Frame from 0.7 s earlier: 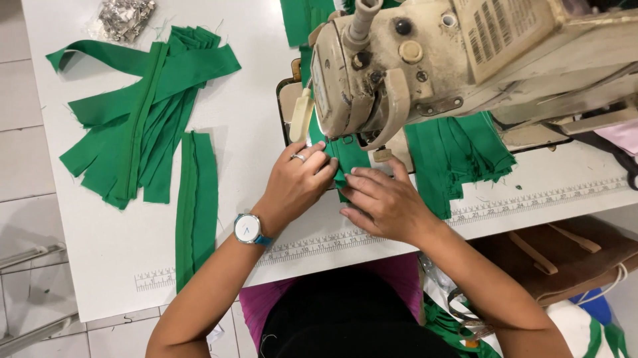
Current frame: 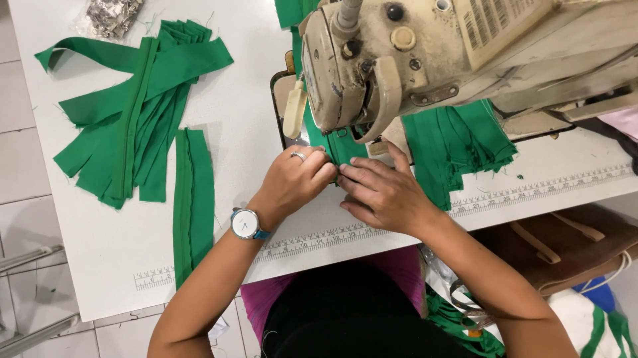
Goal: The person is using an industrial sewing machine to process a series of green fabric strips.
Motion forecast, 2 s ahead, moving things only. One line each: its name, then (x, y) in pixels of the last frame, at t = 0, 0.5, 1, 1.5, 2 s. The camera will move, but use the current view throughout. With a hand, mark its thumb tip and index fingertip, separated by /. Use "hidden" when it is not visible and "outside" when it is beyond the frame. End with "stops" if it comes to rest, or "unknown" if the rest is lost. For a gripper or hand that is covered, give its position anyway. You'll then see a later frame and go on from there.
green fabric strip with zipper: (336, 145) (337, 148) (336, 146) (330, 136) (311, 109)
left hand: (333, 166)/(326, 168) (334, 190)/(330, 179) (320, 193)/(328, 183) (314, 181)/(324, 166) (308, 162)/(315, 147)
right hand: (341, 201)/(340, 183) (347, 192)/(343, 182) (346, 195)/(339, 184) (343, 186)/(333, 171) (343, 172)/(333, 142)

